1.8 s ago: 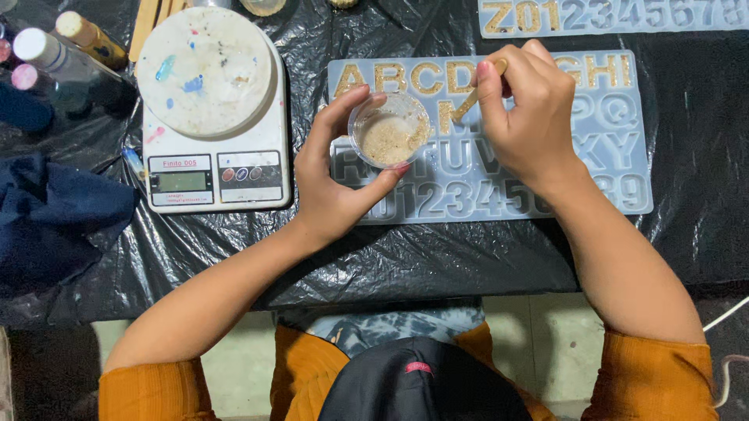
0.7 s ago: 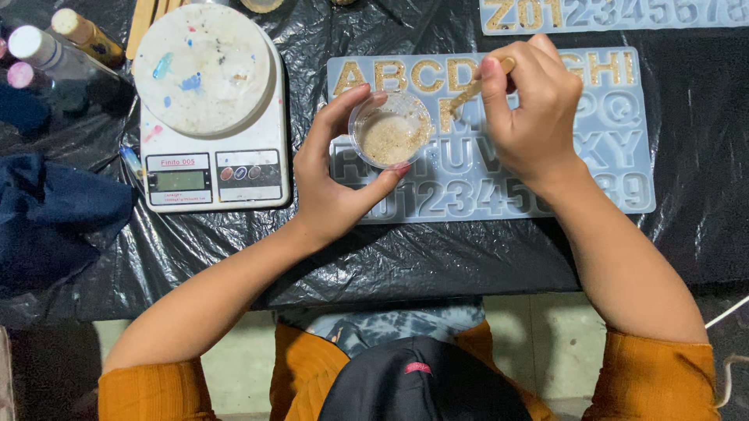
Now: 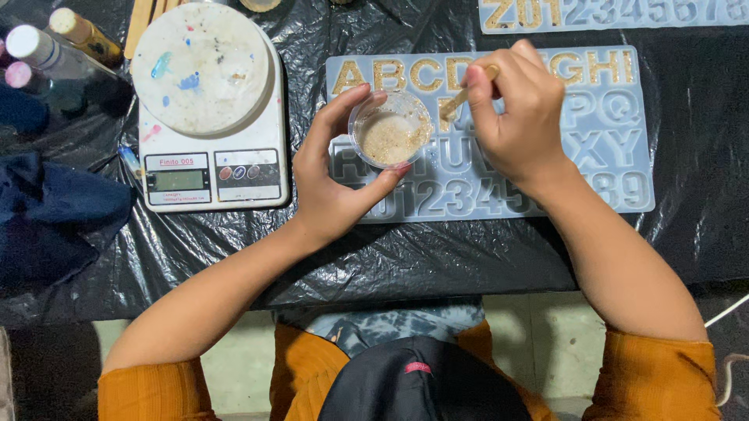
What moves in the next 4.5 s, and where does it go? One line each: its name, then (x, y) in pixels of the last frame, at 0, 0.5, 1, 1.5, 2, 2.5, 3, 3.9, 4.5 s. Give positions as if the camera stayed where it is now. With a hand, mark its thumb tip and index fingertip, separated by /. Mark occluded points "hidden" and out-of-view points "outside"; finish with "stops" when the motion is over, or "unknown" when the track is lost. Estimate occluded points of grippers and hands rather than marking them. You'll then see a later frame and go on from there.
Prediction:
small clear cup of gold glitter resin: (390, 129) (390, 129) (389, 129) (389, 130) (390, 129) (404, 131) (415, 137) (408, 121) (412, 129)
wooden craft stick: (467, 94) (474, 83) (479, 90) (477, 90) (478, 96) (543, 67) (454, 107) (504, 78) (494, 85)
left hand: (403, 163)/(364, 93) (405, 163)/(363, 92) (403, 163)/(363, 92) (403, 163)/(364, 93) (403, 163)/(363, 92) (415, 164)/(385, 94) (426, 170)/(400, 103) (425, 155)/(384, 83) (427, 165)/(389, 93)
right hand: (479, 67)/(473, 90) (483, 57)/(479, 82) (491, 59)/(485, 86) (487, 60)/(483, 90) (487, 63)/(488, 94) (577, 34)/(539, 59) (474, 72)/(451, 98) (525, 30)/(507, 68) (510, 46)/(497, 81)

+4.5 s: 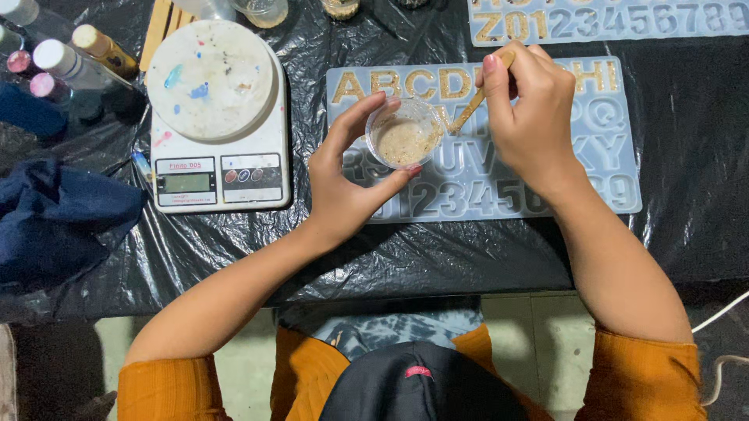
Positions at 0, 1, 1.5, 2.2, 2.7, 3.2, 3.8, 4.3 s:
small clear cup of gold glitter resin: (404, 132) (405, 136) (404, 136) (405, 137) (406, 138) (405, 129) (463, 97) (462, 100)
wooden craft stick: (481, 92) (481, 90) (474, 99) (476, 98) (475, 95) (533, 48) (510, 71) (516, 87)
left hand: (418, 166)/(381, 99) (420, 170)/(382, 101) (419, 173)/(381, 102) (420, 173)/(382, 103) (419, 176)/(383, 105) (418, 166)/(386, 94) (457, 133)/(461, 56) (449, 133)/(464, 62)
right hand: (494, 56)/(484, 89) (496, 56)/(490, 86) (481, 68)/(482, 96) (480, 66)/(483, 95) (486, 60)/(491, 89) (563, 8)/(536, 43) (580, 30)/(541, 46) (531, 78)/(505, 86)

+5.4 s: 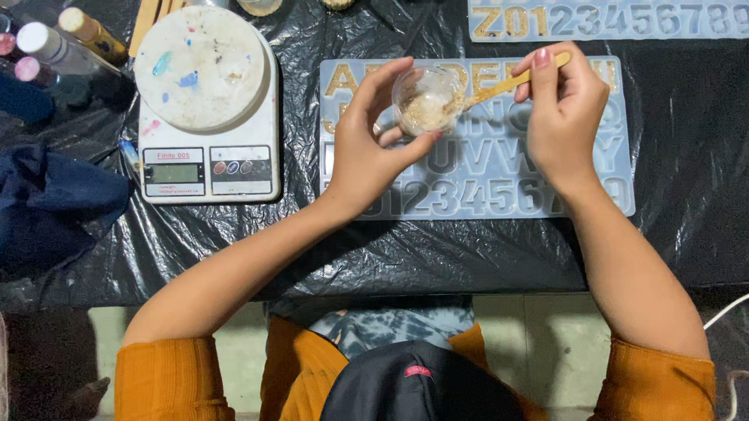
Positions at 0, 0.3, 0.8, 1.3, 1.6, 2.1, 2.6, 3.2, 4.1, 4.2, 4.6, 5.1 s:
small clear cup of gold glitter resin: (427, 102) (424, 111) (388, 149) (398, 159) stops
wooden craft stick: (513, 82) (506, 89) (504, 99) (495, 102) (493, 103) (493, 104) (493, 95) (491, 93) (483, 98) stops
left hand: (435, 133)/(413, 66) (439, 150)/(409, 77) (401, 184)/(369, 108) (405, 195)/(380, 122) stops
right hand: (547, 48)/(522, 70) (531, 60)/(510, 83) (529, 69)/(510, 92) (515, 75)/(501, 100) (514, 73)/(499, 98) (513, 73)/(499, 99) (511, 72)/(497, 94) (503, 75)/(492, 91) (490, 82)/(488, 100) (492, 81)/(489, 98) (497, 75)/(494, 94) (494, 75)/(490, 92)

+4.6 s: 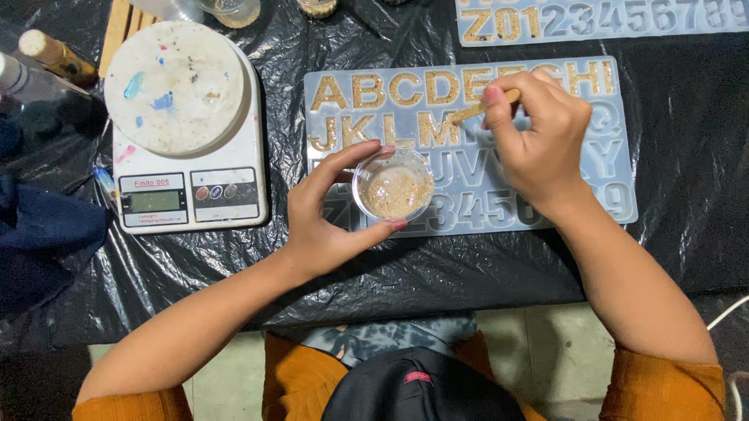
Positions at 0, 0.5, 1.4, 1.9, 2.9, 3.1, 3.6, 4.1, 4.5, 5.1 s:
small clear cup of gold glitter resin: (393, 185) (393, 184) (393, 185) (392, 184) (396, 179) (392, 167) (384, 167) stops
wooden craft stick: (482, 108) (480, 109) (476, 108) (480, 108) (451, 141) (474, 123) (501, 89) (491, 99) (481, 104) (480, 108)
left hand: (404, 222)/(372, 148) (403, 221)/(373, 148) (403, 221)/(372, 148) (402, 221)/(372, 148) (407, 210)/(377, 144) (403, 203)/(368, 133) (391, 202)/(359, 130) stops
right hand: (492, 86)/(489, 104) (489, 86)/(485, 103) (466, 100)/(479, 111) (469, 98)/(483, 113) (474, 102)/(460, 123) (500, 84)/(486, 106) (527, 60)/(508, 80) (506, 81)/(493, 96) (496, 92)/(488, 102) (491, 95)/(489, 107)

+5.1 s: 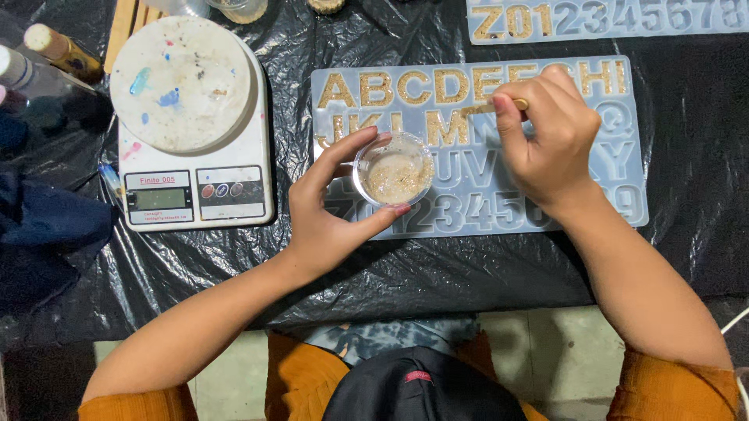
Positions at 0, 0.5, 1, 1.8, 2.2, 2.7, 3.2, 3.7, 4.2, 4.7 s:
small clear cup of gold glitter resin: (393, 170) (394, 171) (393, 170) (393, 170) (380, 164) (373, 157) stops
wooden craft stick: (491, 109) (491, 107) (487, 105) (490, 110) (495, 104) (493, 110) (484, 122) (484, 116) (487, 123) (490, 123)
left hand: (403, 206)/(372, 134) (403, 206)/(372, 135) (403, 206)/(372, 134) (403, 206)/(372, 135) (394, 196)/(354, 127) (390, 189)/(344, 123) stops
right hand: (503, 96)/(500, 108) (500, 105)/(495, 109) (492, 100)/(488, 107) (506, 92)/(496, 108) (507, 90)/(497, 106) (505, 95)/(502, 112) (478, 116)/(486, 121) (483, 105)/(489, 114) (494, 100)/(503, 129) (492, 100)/(497, 123)

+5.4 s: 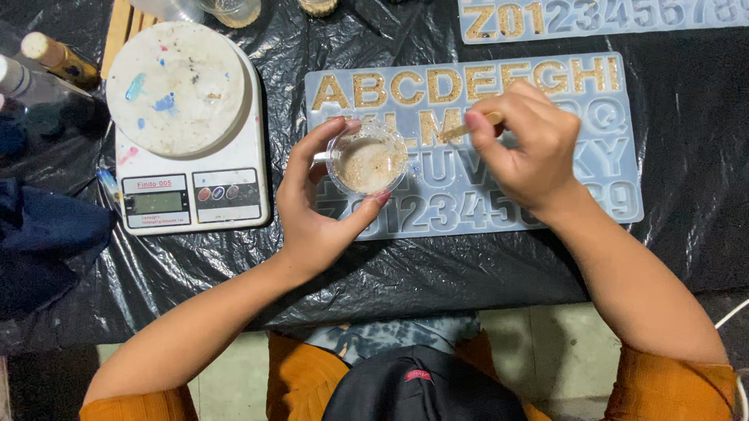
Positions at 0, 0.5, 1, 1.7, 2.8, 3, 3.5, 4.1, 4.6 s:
small clear cup of gold glitter resin: (367, 159) (387, 160) (457, 126) (479, 91) (480, 114) (475, 93) (466, 86) (434, 63) (432, 59)
wooden craft stick: (470, 127) (514, 95) (513, 118) (540, 82) (512, 108) (526, 97) (516, 76) (556, 63) (521, 104)
left hand: (384, 190)/(339, 126) (397, 196)/(363, 125) (446, 163)/(456, 84) (467, 133)/(485, 53) (471, 149)/(487, 68) (466, 131)/(476, 54) (462, 119)/(467, 44) (445, 97)/(418, 23) (436, 99)/(412, 18)
right hand: (474, 111)/(477, 123) (550, 95)/(521, 94) (562, 125)/(521, 120) (562, 83)/(524, 81) (527, 102)/(509, 108) (544, 90)/(519, 94) (545, 51)/(517, 69) (594, 30)/(568, 53) (544, 71)/(524, 97)

